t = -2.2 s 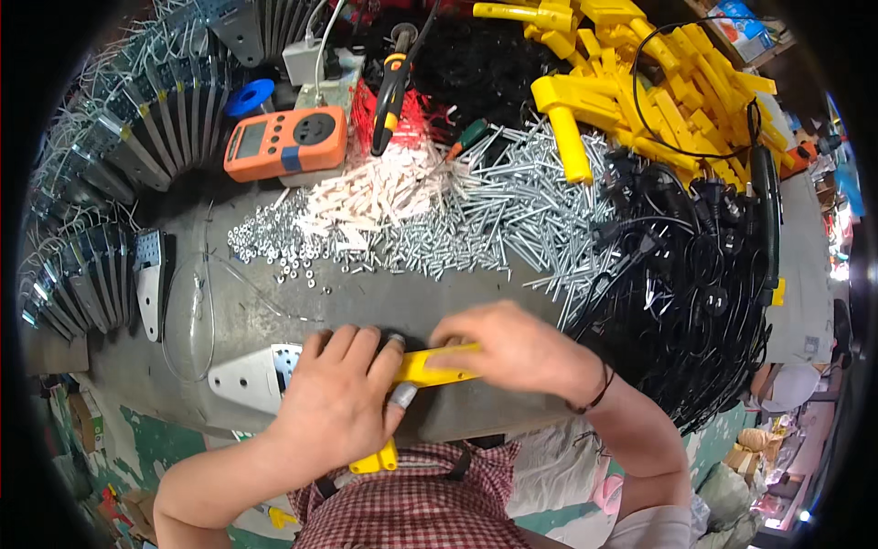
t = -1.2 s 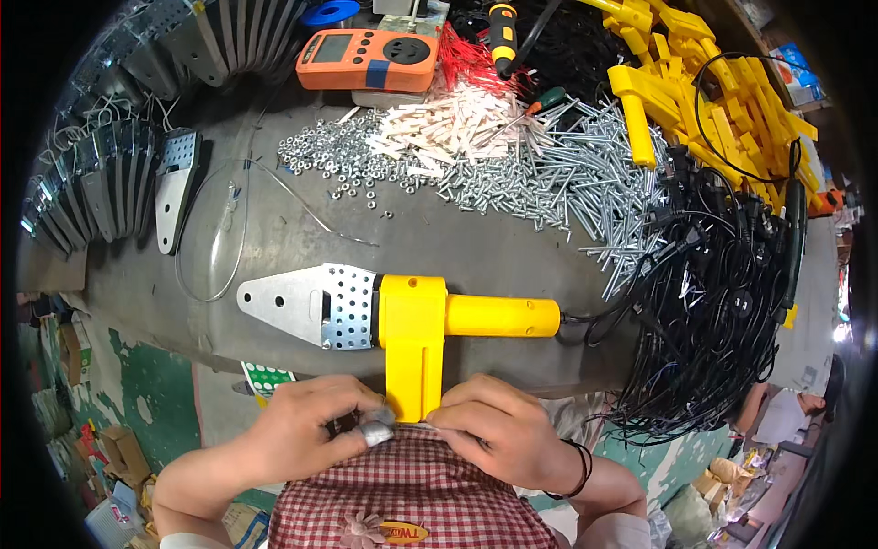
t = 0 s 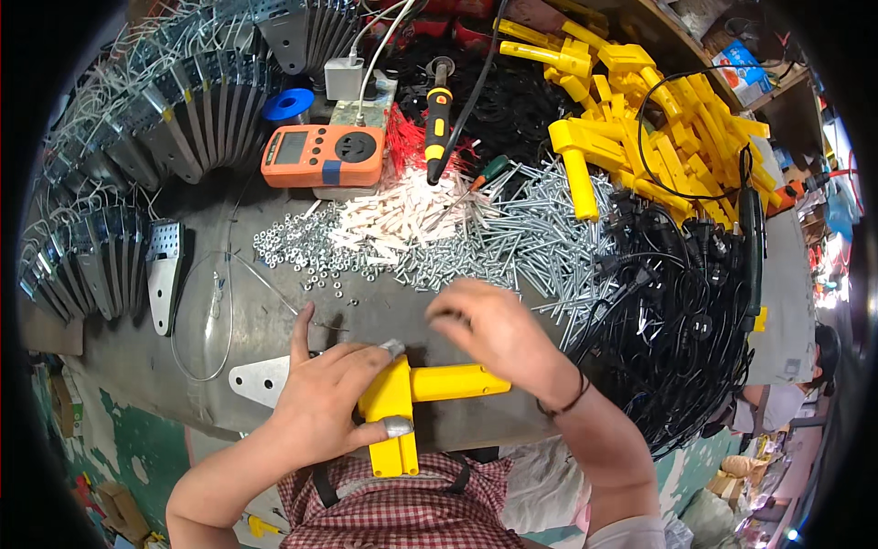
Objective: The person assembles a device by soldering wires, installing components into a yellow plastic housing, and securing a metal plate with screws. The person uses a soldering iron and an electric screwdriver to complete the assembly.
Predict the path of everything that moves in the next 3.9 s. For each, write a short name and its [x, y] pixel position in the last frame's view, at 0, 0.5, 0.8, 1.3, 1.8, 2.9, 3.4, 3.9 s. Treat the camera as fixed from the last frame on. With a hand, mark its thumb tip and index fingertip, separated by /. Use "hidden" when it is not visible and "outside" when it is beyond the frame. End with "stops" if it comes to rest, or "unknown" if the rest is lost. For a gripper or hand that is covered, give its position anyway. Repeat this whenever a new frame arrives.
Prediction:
yellow welding tool with metal plate and cord: [387, 386] [378, 389] [373, 387] [373, 394] [375, 385] [366, 389] [354, 378] [374, 358]
left hand: [401, 426]/[388, 352] [386, 292]/[395, 269] [380, 288]/[395, 277] [465, 374]/[479, 359] [445, 410]/[479, 371] [395, 382]/[436, 361] [391, 381]/[415, 369] [392, 379]/[399, 355]
right hand: [437, 327]/[436, 313] [463, 288]/[457, 268] [493, 398]/[501, 385] [488, 416]/[478, 394] [551, 307]/[549, 300] [430, 432]/[427, 413] [593, 355]/[603, 333] [742, 264]/[775, 250]

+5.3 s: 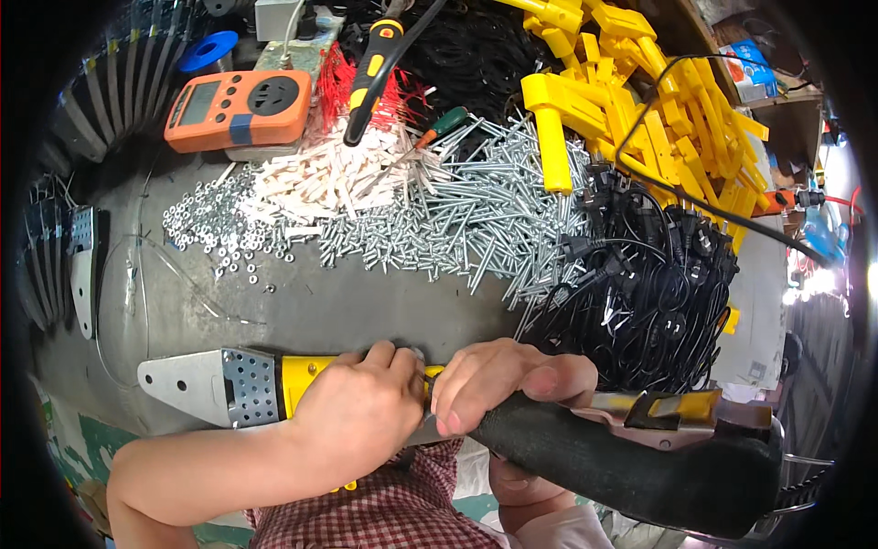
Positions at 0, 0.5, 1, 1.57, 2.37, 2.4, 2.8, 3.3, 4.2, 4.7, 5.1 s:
yellow welding tool with metal plate and cord: [318, 387] [315, 379] [318, 372] [323, 357] [333, 348] [326, 348] [350, 358] [363, 361] [372, 395] [363, 411] [367, 410]
dark green electric screwdriver: [624, 460] [620, 484] [594, 547] [688, 478] outside outside outside outside outside outside outside
left hand: [396, 406]/[396, 382] [398, 396]/[398, 369] [397, 405]/[416, 356] [357, 444]/[405, 424] [382, 423]/[396, 409] [386, 426]/[400, 412] [327, 404]/[369, 351] [332, 392]/[378, 349] [340, 425]/[396, 400] [346, 452]/[383, 427] [333, 441]/[379, 415]
right hand: [572, 430]/[525, 399] [517, 478]/[503, 436] [480, 533]/[574, 394] [662, 495]/[691, 364] [443, 546]/[519, 477] [425, 542]/[504, 466] outside/[467, 468] outside/[443, 512] outside/[451, 538] [380, 545]/[369, 445] [425, 518]/[521, 347]

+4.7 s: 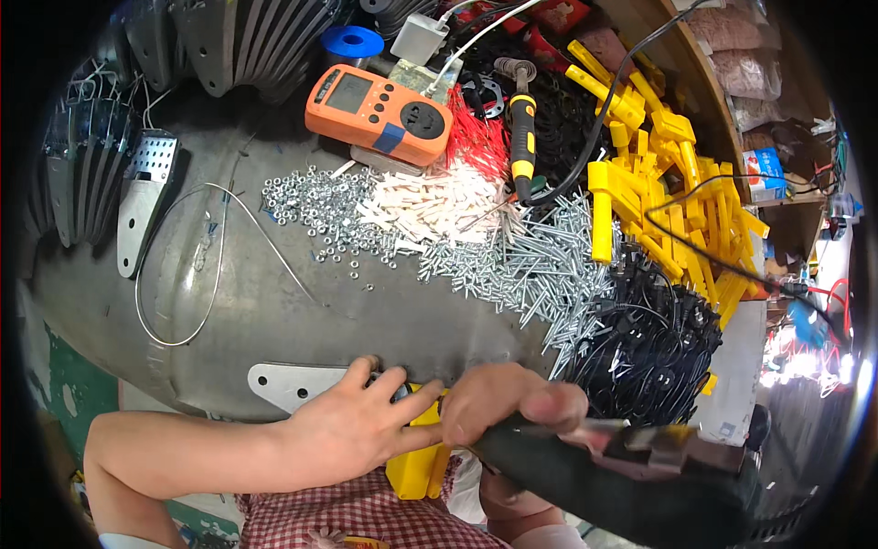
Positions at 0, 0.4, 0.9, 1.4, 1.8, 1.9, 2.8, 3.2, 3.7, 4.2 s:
dark green electric screwdriver: [617, 474] [632, 468] [583, 436] [568, 435] [555, 443] stops
left hand: [398, 447]/[439, 427] [382, 437]/[433, 417] [361, 444]/[392, 376] [357, 437]/[387, 365] [361, 333]/[365, 293] [352, 301]/[373, 289] [262, 316]/[272, 307] [345, 432]/[334, 430] [348, 439]/[342, 432] [345, 433]/[351, 424]
right hand: [498, 504]/[516, 414] [541, 472]/[609, 357] [630, 429]/[622, 401] [609, 436]/[603, 401] [595, 445]/[592, 407] [597, 446]/[593, 409] [599, 439]/[591, 405] stops

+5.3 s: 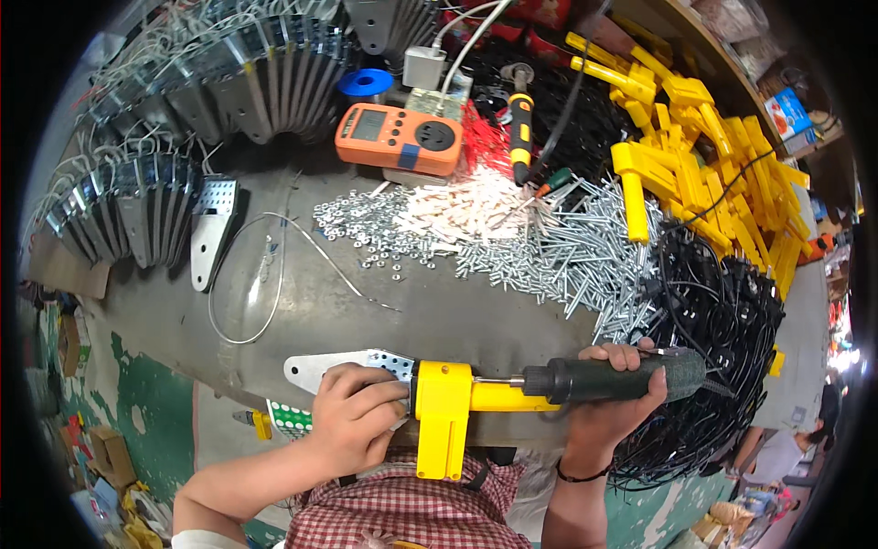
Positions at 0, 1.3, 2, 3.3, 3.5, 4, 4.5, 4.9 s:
yellow welding tool with metal plate and cord: [443, 394] [430, 395] [427, 389] [439, 386] [423, 392] [408, 394] [359, 387] [236, 296]
dark green electric screwdriver: [615, 377] [602, 383] [597, 385] [576, 374] [587, 380] [763, 340] [767, 276] [767, 276]
left hand: [388, 423]/[396, 411] [379, 289]/[390, 274] [365, 374]/[357, 367] [367, 368]/[375, 335] [354, 357]/[381, 339] [328, 408]/[346, 334] [328, 421]/[297, 320] [217, 318]/[224, 300]
right hand: [661, 369]/[650, 344] [649, 375]/[639, 336] [648, 375]/[633, 340] [598, 369]/[588, 332] [605, 378]/[591, 340] [790, 328]/[744, 338] [654, 315]/[657, 294] [399, 199]/[409, 186]

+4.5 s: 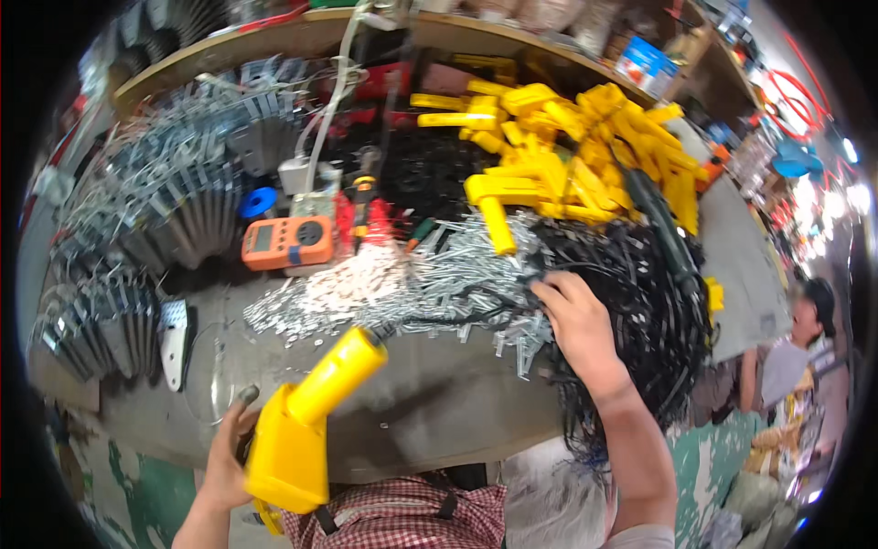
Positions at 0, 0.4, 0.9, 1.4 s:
yellow welding tool with metal plate and cord: [294, 425] [205, 383] [210, 377] [210, 377]
left hand: [293, 469]/[252, 395] [196, 408]/[199, 394] [244, 504]/[246, 498] [299, 500]/[294, 481]
right hand: [545, 310]/[538, 291] [299, 288]/[305, 276] [317, 204]/[333, 196] [298, 455]/[291, 445]

